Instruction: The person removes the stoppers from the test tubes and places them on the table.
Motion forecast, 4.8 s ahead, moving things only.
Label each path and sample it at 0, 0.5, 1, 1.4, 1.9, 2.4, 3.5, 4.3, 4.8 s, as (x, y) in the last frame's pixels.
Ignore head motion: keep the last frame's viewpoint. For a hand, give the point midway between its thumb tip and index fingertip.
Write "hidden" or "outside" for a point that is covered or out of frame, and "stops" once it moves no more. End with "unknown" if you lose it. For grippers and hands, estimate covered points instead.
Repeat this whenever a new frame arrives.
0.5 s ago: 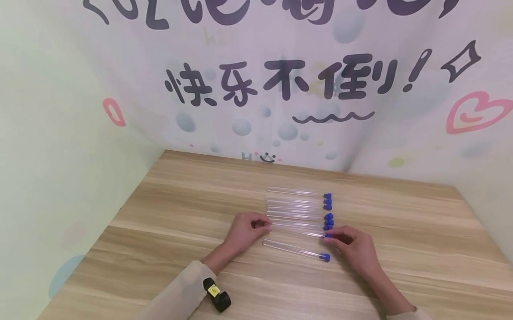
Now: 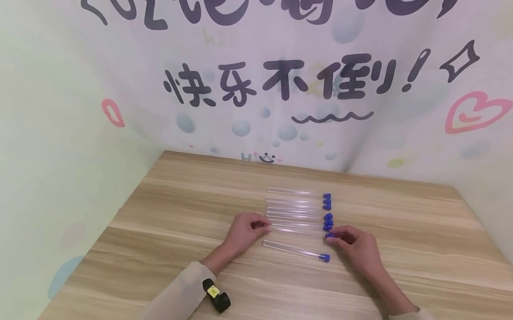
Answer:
blue stopper: (325, 258) (325, 258) (325, 258) (325, 258) (325, 258) (325, 257) (328, 251) stops
left hand: (270, 227) (272, 227) (272, 228) (272, 228) (271, 228) (269, 238) (270, 244) stops
right hand: (328, 236) (329, 236) (328, 235) (333, 228) (332, 233) (328, 250) (325, 253) (327, 248) (328, 248)

